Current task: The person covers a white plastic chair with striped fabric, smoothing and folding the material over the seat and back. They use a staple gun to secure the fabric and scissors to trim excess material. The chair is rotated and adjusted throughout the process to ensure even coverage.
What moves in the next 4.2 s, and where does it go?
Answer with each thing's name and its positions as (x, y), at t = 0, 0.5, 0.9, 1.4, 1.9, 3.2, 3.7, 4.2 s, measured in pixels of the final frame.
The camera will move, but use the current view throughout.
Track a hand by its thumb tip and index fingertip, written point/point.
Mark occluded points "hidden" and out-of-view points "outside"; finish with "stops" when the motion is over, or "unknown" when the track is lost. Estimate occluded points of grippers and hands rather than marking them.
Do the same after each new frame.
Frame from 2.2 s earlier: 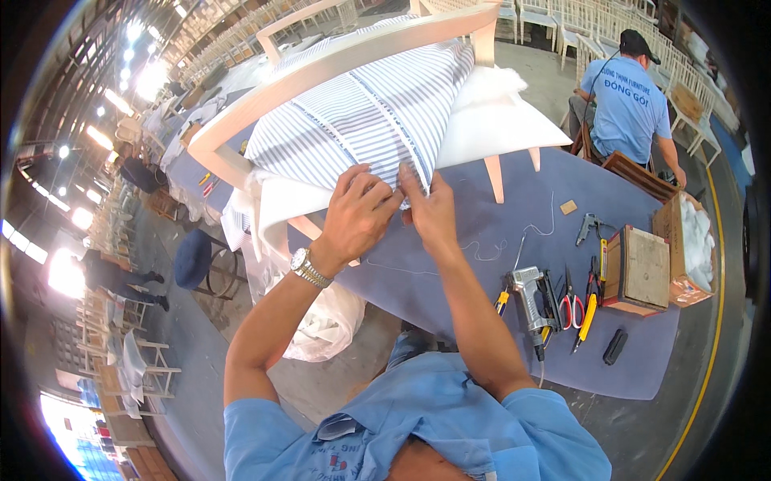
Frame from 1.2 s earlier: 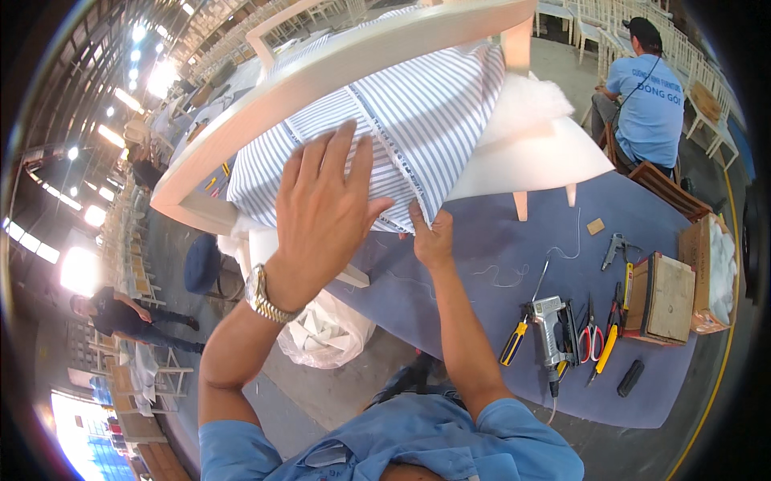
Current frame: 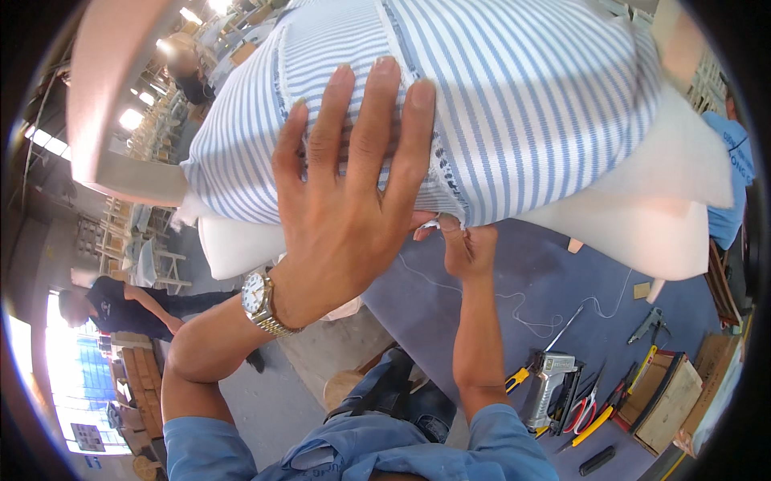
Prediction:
white cane-back armchair: (428, 102) (428, 102) (428, 102) (428, 102) (428, 102) (428, 102) (428, 102) (266, 12)
blue and white striped fabric: (428, 102) (426, 103) (365, 108) (405, 109) (393, 87) (414, 82) (449, 50) (449, 50)
silver pneumatic staple gun: (551, 388) (551, 388) (551, 388) (561, 376) (522, 369) (486, 296) (581, 372) (484, 410)
left hand: (445, 216)/(408, 90) (430, 198)/(421, 95) (412, 187)/(425, 88) (423, 192)/(446, 97) (417, 193)/(432, 98) (414, 187)/(449, 111) (457, 274)/(472, 181) (147, 217)/(94, 138)
right hand: (431, 217)/(425, 203) (446, 194)/(441, 176) (539, 377)/(530, 360) (565, 383)/(555, 371) (488, 357)/(520, 321) (454, 275)/(479, 249) (589, 350)/(583, 337) (447, 330)/(458, 312)

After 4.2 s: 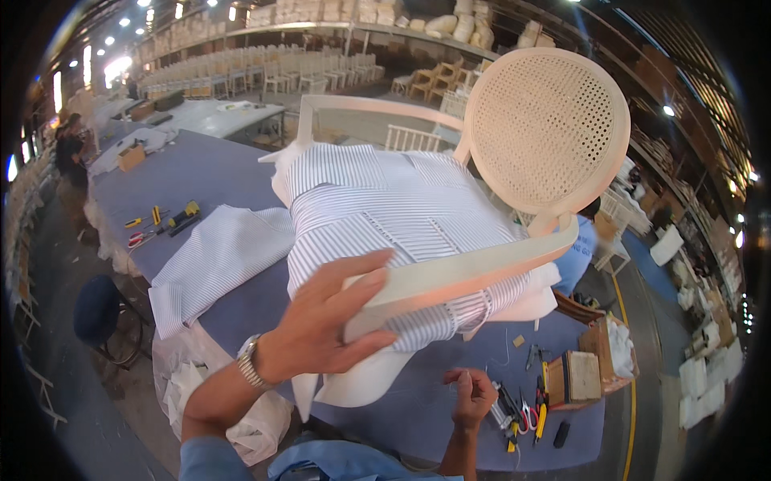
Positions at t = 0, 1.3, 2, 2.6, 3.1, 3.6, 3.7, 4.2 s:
white cane-back armchair: (416, 222) (449, 255) (447, 273) (448, 249) (458, 272) (511, 286) (515, 287) (476, 341)
blue and white striped fabric: (392, 222) (392, 222) (420, 279) (439, 274) (423, 284) (434, 289) (435, 287) (419, 313)
left hand: (395, 345)/(392, 272) (329, 137)/(313, 129) (370, 179)/(395, 150) (395, 206)/(408, 172) (432, 181)/(433, 140) (487, 304)/(530, 263) (499, 324)/(536, 289) (494, 294)/(511, 283)
right hand: (466, 380)/(462, 372) (608, 285)/(622, 279) (592, 440)/(618, 431) (596, 443)/(617, 435) (566, 480)/(592, 474) outside/(589, 480) outside/(591, 480) (582, 466)/(609, 461)

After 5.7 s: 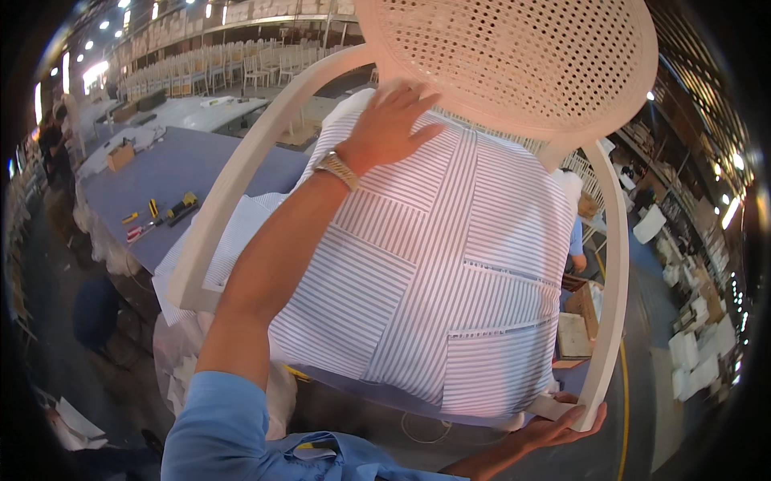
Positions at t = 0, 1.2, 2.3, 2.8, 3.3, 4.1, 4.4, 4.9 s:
white cane-back armchair: (440, 222) (442, 235) (292, 359) (145, 477) (226, 475) (293, 447) (292, 447) (286, 450)
blue and white striped fabric: (434, 253) (320, 444) (320, 444) (320, 444) (320, 444) (320, 444) (320, 444) (318, 438)
left hand: (453, 147)/(448, 113) (347, 87)/(338, 47) (40, 282)/(26, 211) unknown
right hand: (586, 403)/(604, 398) (598, 383)/(623, 373) (615, 276)/(613, 248) (341, 130)/(322, 107) (182, 283)/(160, 275) (237, 342)/(228, 339) (218, 353)/(206, 351) outside

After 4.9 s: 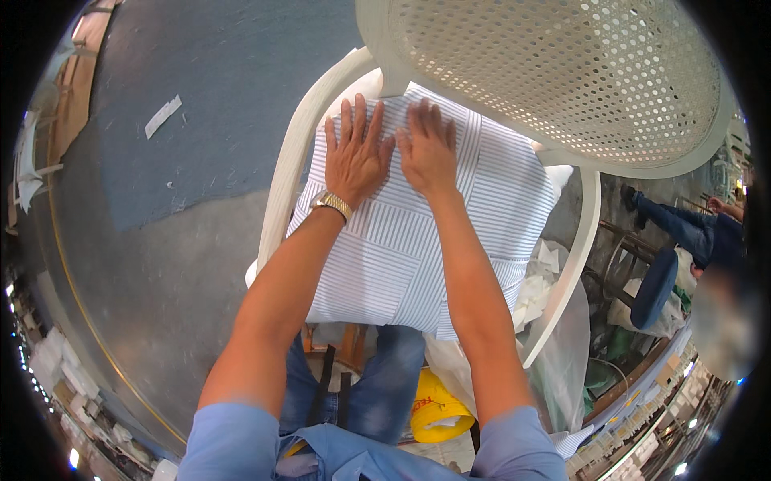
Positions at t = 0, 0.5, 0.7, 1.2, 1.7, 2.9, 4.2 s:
white cane-back armchair: (446, 174) (446, 174) (446, 174) (446, 174) (446, 174) (516, 385) (498, 187)
blue and white striped fabric: (422, 216) (425, 216) (431, 217) (432, 219) (439, 212) stops
left hand: (388, 141)/(378, 104) (396, 158)/(389, 121) (400, 155)/(391, 116) (391, 147)/(382, 105) (405, 166)/(403, 125) (439, 261)/(432, 228) (390, 124)/(392, 102)
right hand: (404, 135)/(417, 109) (408, 152)/(423, 120) (410, 152)/(425, 119) (431, 199)/(459, 168) (510, 183)/(537, 168) (493, 420)/(508, 410) outside

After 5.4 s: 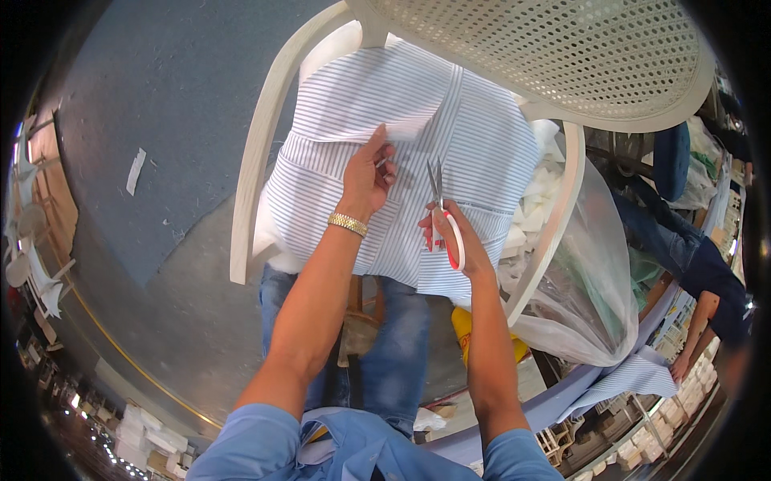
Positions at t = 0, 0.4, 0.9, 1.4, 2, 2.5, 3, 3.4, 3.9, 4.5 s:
red and white scissors: (443, 216) (442, 206) (424, 193) (419, 177) (408, 151) (403, 135) (399, 109) (396, 99) (390, 97) (391, 107)
left hand: (381, 128)/(387, 142) (398, 137)/(397, 146) (404, 155)/(400, 166) (404, 155)/(398, 166) (394, 167)/(393, 171) (390, 175)/(386, 181) (387, 181)/(378, 187) (379, 185)/(367, 193) (374, 185)/(365, 193) (336, 161)/(342, 151)
right hand: (437, 212)/(429, 210) (428, 201)/(425, 207) (407, 193)/(414, 197) (402, 177)/(410, 181) (397, 151)/(400, 159) (389, 127)/(397, 144) (380, 102)/(390, 126) (376, 92)/(384, 117) (371, 83)/(381, 109) (380, 93)/(380, 120)

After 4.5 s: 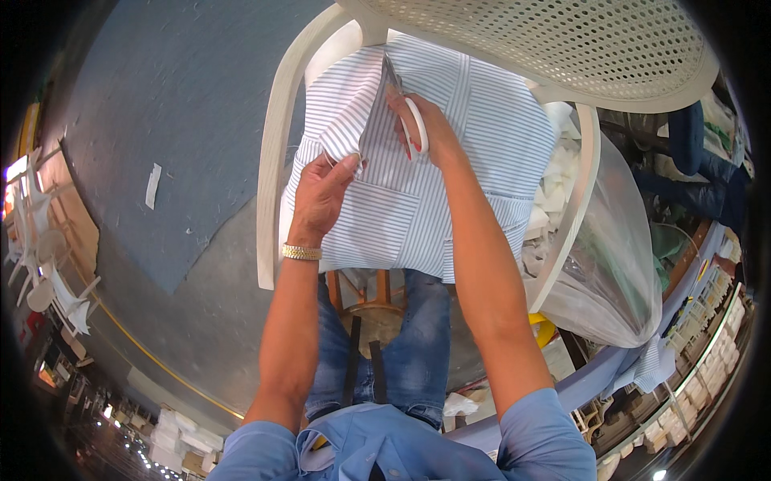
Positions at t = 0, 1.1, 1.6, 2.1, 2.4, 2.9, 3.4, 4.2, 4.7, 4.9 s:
red and white scissors: (401, 102) (396, 91) (388, 89) (387, 85) (382, 82) (391, 83) (396, 88) (391, 92) (437, 98) (422, 95)
left hand: (352, 163)/(356, 152) (353, 174)/(355, 157) (371, 91)/(362, 47) (340, 54)/(337, 39) (336, 51)/(339, 36) (350, 76)/(361, 56) (338, 73)/(355, 52) (345, 76)/(353, 50) (373, 48)/(379, 53) (371, 43)/(374, 46)
right hand: (387, 90)/(391, 116) (372, 84)/(388, 109) (369, 92)/(389, 99) (368, 89)/(391, 94) (371, 85)/(393, 92) (372, 87)/(399, 96) (370, 89)/(399, 109) (372, 88)/(391, 113) (417, 94)/(431, 117) (401, 95)/(422, 112)

